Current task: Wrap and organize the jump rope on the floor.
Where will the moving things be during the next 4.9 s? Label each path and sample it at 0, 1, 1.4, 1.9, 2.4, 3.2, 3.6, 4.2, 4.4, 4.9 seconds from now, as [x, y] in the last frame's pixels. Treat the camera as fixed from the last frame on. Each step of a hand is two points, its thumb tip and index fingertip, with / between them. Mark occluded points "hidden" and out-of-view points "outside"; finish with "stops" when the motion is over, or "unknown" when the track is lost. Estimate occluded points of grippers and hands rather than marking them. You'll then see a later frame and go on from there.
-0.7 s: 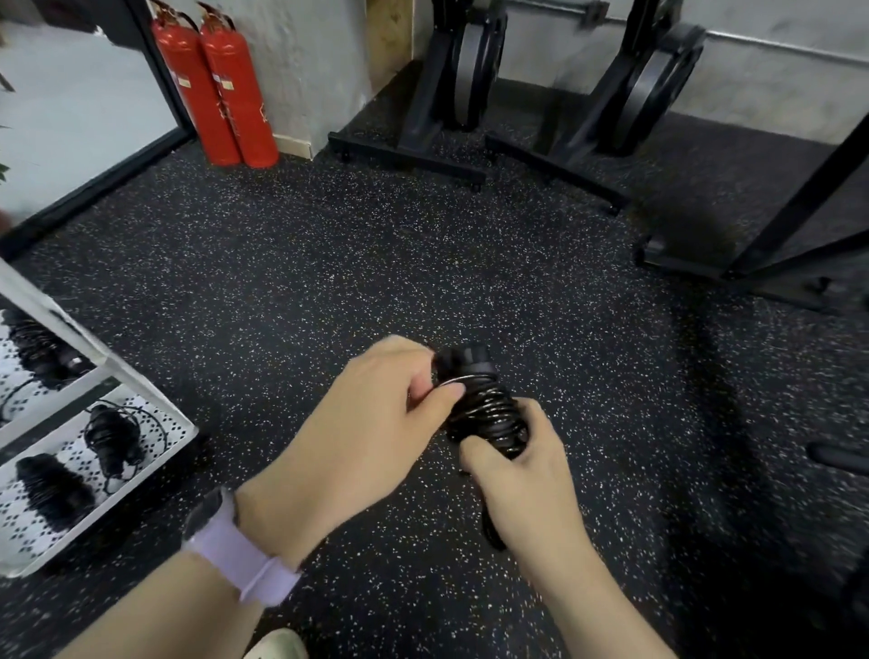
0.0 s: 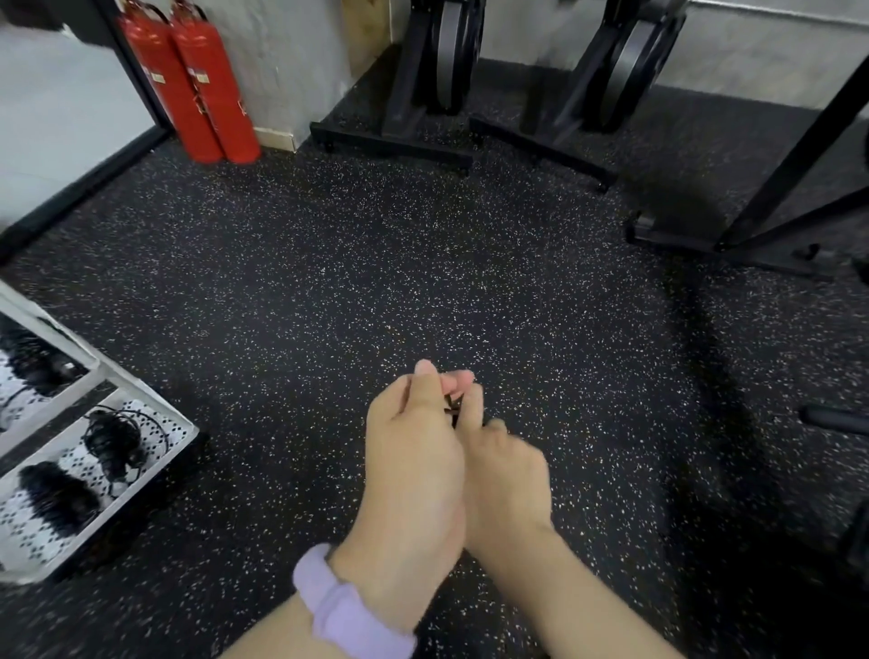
coiled black jump rope: [455, 410] [484, 415] [466, 418] [465, 417] [475, 417] [474, 428] [462, 450] [513, 468] [515, 468] [498, 457]
left hand: [426, 363]/[460, 387] [428, 335]/[441, 376] [415, 325]/[438, 353] [411, 323]/[431, 357] [412, 325]/[414, 364] [415, 351]/[452, 366] [421, 345]/[418, 398] [475, 361]/[472, 412] [478, 360]/[484, 413] [471, 366]/[483, 405]
right hand: [457, 443]/[470, 379] [467, 464]/[458, 421] [437, 474]/[432, 428] [433, 472]/[421, 393] [445, 469]/[432, 383] [446, 452]/[438, 401] [463, 402]/[415, 421] [497, 382]/[502, 464] [496, 375]/[494, 448] [497, 368]/[472, 407]

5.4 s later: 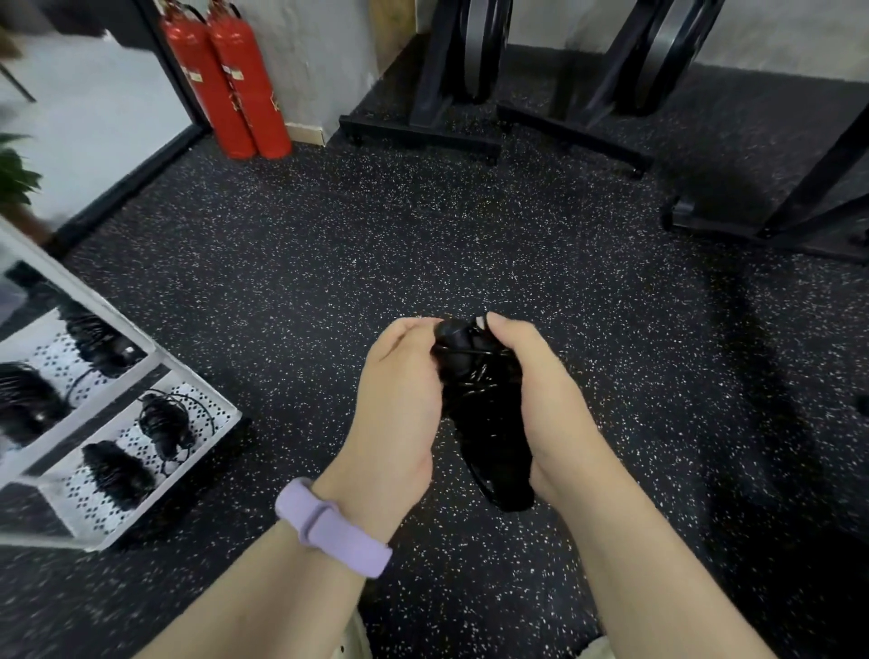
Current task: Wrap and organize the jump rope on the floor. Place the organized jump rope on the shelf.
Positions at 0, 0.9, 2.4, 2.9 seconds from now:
coiled black jump rope: [485, 408] [348, 327] outside outside
left hand: [440, 331]/[464, 329] [370, 347]/[359, 341] outside outside
right hand: [481, 322]/[442, 360] [370, 262]/[345, 292] outside outside

